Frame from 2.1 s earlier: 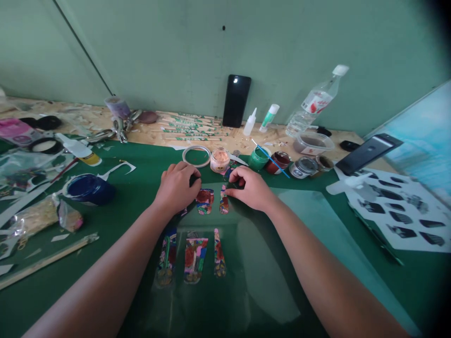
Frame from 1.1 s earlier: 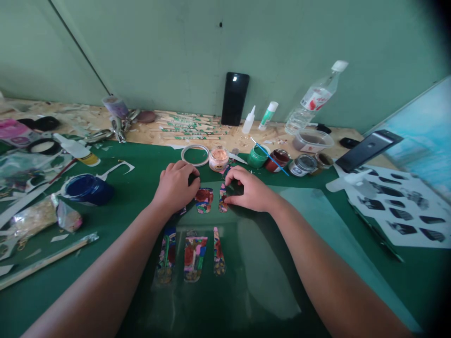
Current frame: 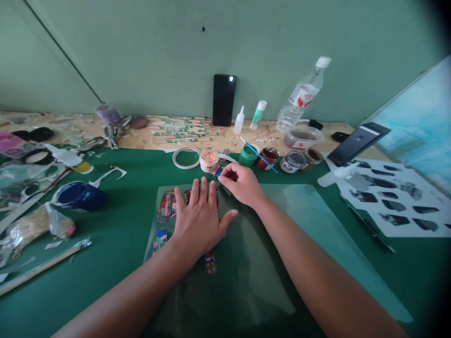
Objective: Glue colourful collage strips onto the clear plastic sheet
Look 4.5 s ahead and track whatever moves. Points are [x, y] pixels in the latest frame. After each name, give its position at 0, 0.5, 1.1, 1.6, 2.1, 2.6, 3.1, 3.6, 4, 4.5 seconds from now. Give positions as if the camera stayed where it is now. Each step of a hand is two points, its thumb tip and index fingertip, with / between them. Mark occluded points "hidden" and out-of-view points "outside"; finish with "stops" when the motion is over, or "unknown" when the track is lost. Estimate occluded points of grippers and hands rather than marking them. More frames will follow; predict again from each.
left hand: [234, 208]/[216, 182] [236, 208]/[215, 183] [201, 182]/[202, 167] [181, 162]/[191, 180] [180, 167]/[191, 179] [186, 168]/[195, 181] stops
right hand: [219, 177]/[222, 179] [219, 178]/[221, 180] [221, 175]/[224, 177] [222, 173]/[219, 174] [210, 203]/[223, 178] [202, 208]/[216, 181] [202, 207]/[215, 183] [202, 206]/[222, 176] [247, 180]/[231, 178] [264, 175]/[228, 168]

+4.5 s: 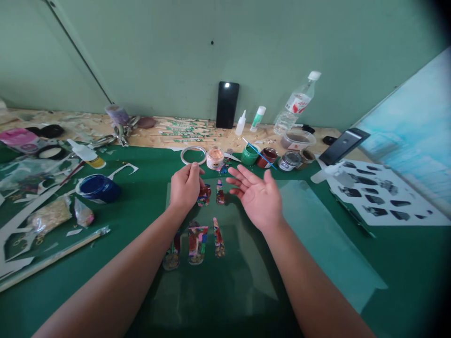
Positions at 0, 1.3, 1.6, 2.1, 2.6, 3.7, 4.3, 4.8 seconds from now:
left hand: [196, 163]/[203, 176] [198, 165]/[202, 176] [197, 161]/[200, 172] [151, 336]/[152, 297] outside/[167, 319] outside/[160, 332] outside/[163, 333] unknown
right hand: [267, 169]/[233, 165] [243, 199]/[224, 193] [242, 201]/[232, 203] [232, 191]/[231, 192] [257, 245]/[243, 247] outside outside/[321, 306] [225, 165]/[229, 163]

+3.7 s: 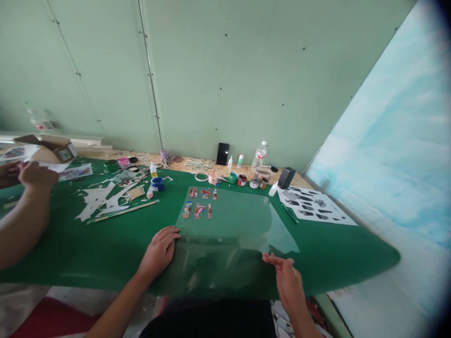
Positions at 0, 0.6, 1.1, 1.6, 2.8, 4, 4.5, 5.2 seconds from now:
colourful collage strip with white back: hidden hidden [221, 177] [221, 177] [219, 211] stops
right hand: [288, 258]/[268, 260] [256, 234]/[251, 231] [219, 181]/[222, 181] [223, 181]/[225, 180] [223, 210]/[221, 217] [221, 214]/[217, 210] [221, 210]/[219, 206] [216, 212]/[216, 206]

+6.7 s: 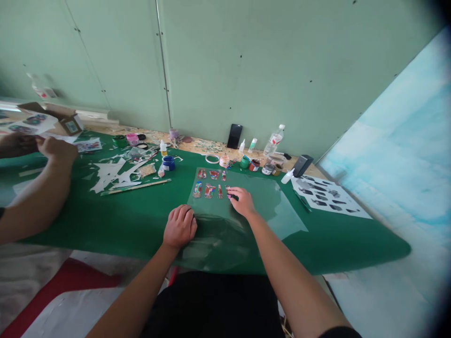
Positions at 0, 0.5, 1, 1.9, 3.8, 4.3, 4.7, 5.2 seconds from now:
white glue bottle with nozzle: [288, 177] [288, 177] [288, 177] [288, 177] [288, 177] [289, 175] [262, 164] [240, 170]
right hand: [232, 197]/[226, 194] [235, 188]/[232, 191] [235, 191]/[233, 192] [234, 194]/[229, 193] [243, 189]/[237, 188] [283, 175]/[294, 175] [257, 167]/[260, 164] [242, 167]/[237, 170]

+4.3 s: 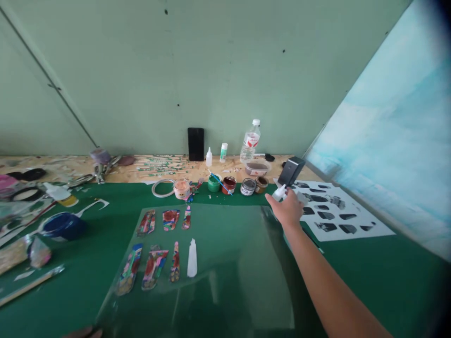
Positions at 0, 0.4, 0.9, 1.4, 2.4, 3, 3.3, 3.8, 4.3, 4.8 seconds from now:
white glue bottle with nozzle: [279, 193] [235, 197] [203, 209] [211, 209] stops
right hand: [271, 195]/[286, 191] [226, 208]/[232, 195] [204, 208]/[201, 209] [212, 203]/[214, 206] [213, 202]/[213, 210] stops

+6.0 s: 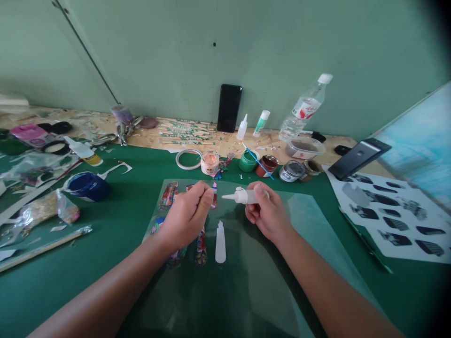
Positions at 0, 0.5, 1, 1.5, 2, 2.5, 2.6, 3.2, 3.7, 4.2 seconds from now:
left hand: [212, 191]/[210, 204] [219, 200]/[220, 195] [213, 195]/[213, 204] [216, 196]/[217, 197] [214, 196]/[215, 202] [211, 191]/[214, 194] [216, 195]/[217, 196] [204, 183]/[200, 198] [217, 194]/[219, 194] [218, 195]/[220, 192]
right hand: [256, 183]/[250, 195] [255, 184]/[249, 195] [254, 185]/[248, 195] [255, 184]/[249, 195] [251, 192]/[246, 195] [246, 194]/[244, 196] [247, 194]/[245, 196] [242, 200]/[242, 197] [251, 190]/[249, 192] [249, 193]/[246, 194]

